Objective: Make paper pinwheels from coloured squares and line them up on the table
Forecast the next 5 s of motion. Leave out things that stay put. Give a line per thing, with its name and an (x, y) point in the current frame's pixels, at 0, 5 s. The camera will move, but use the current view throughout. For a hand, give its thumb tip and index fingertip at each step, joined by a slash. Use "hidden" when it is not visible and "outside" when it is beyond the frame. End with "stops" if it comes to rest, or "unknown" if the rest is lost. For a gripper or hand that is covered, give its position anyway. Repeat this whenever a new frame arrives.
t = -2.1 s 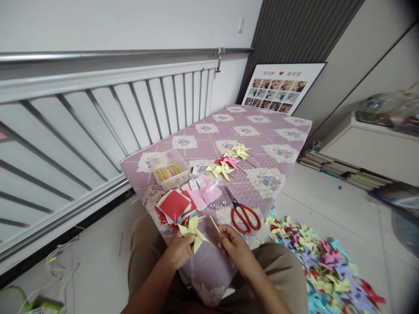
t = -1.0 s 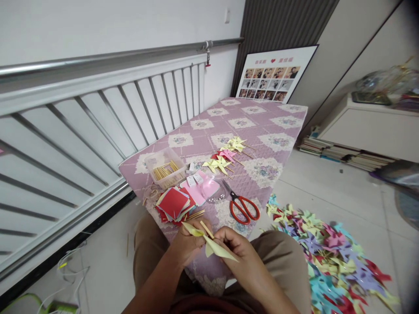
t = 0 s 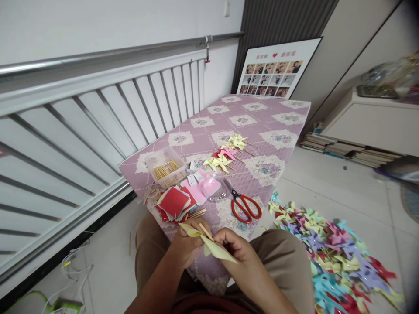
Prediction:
yellow paper pinwheel: (207, 242) (247, 140)
wooden stick: (206, 232) (257, 146)
right hand: (212, 248)/(215, 251) (265, 147)/(263, 149)

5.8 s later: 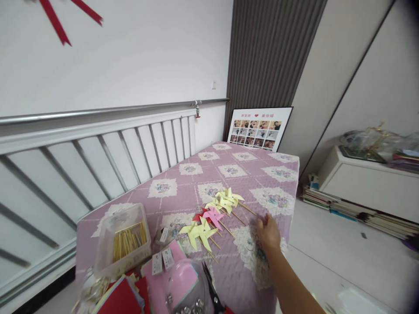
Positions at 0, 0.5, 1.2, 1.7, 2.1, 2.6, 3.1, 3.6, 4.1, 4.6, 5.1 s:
red paper square: (121, 301) (121, 301) (121, 301) (127, 299) (129, 297) (122, 291) (99, 296) outside outside outside outside
right hand: (259, 219)/(265, 214) (255, 265)/(259, 254) outside outside outside outside outside outside outside outside outside

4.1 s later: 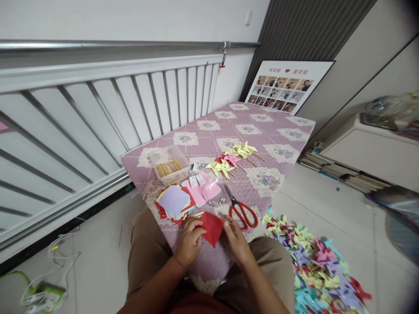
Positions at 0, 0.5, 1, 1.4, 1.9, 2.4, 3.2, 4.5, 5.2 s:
red paper square: (211, 228) (211, 228) (216, 228) (219, 227) (219, 227) (212, 225) (208, 220) stops
red-handled scissors: (240, 209) (240, 209) (240, 209) (240, 209) (240, 209) (240, 209) (241, 209) (252, 280) (239, 280)
left hand: (197, 234)/(207, 233) (195, 233)/(201, 222) (196, 224)/(196, 220) (203, 232)/(204, 239) (211, 227)/(214, 227) (210, 225)/(209, 222) (206, 221)/(203, 216) stops
right hand: (223, 223)/(220, 216) (213, 236)/(213, 229) (219, 235)/(220, 229) (224, 234)/(226, 230) (225, 235)/(225, 228) (221, 235)/(220, 229) (240, 226)/(239, 223) (255, 277)/(240, 268) unknown

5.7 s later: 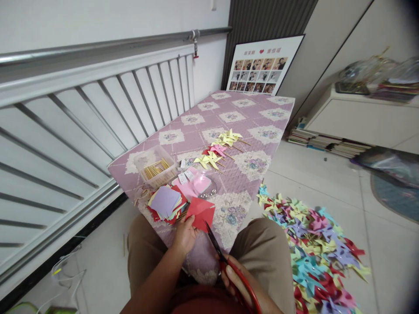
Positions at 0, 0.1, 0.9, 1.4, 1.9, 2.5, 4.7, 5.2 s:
left hand: (196, 215)/(194, 211) (196, 216)/(194, 211) (196, 216)/(194, 209) (196, 216)/(195, 211) (196, 216)/(195, 211) (196, 216)/(195, 210) (186, 212)/(185, 208) (187, 213)/(187, 211)
right hand: (228, 268)/(216, 256) (227, 268)/(216, 256) (222, 262)/(216, 257) (219, 260)/(215, 261) (218, 261)/(215, 264) (222, 268)/(216, 251) unknown

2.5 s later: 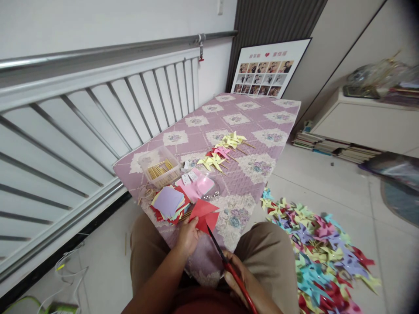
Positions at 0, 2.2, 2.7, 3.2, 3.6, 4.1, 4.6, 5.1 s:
red paper square: (204, 215) (196, 213) (197, 213) (200, 215) (200, 215) (200, 215) (200, 215) (193, 213)
red-handled scissors: (228, 268) hidden hidden (226, 266) (226, 266) (225, 266) (225, 265) (233, 259)
left hand: (199, 217)/(198, 212) (190, 213)/(189, 209) (191, 214)/(191, 212) (194, 216)/(194, 213) (195, 217)/(193, 218) (194, 217)/(192, 217) (195, 218)/(193, 217) (186, 214)/(186, 208)

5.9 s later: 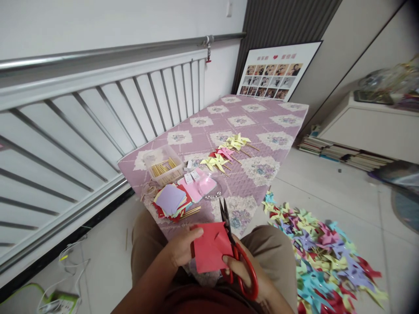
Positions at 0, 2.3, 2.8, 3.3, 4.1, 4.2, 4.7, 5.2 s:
red paper square: (211, 247) (196, 214) (196, 214) (193, 214) (207, 231) stops
red-handled scissors: (236, 253) (221, 262) (220, 262) (242, 250) (238, 201) stops
right hand: (221, 252)/(220, 238) (216, 267)/(208, 259) (216, 271)/(207, 257) (239, 252)/(239, 241) (239, 203)/(237, 196) (239, 202)/(236, 195) (238, 200)/(236, 197) (222, 215)/(217, 213)

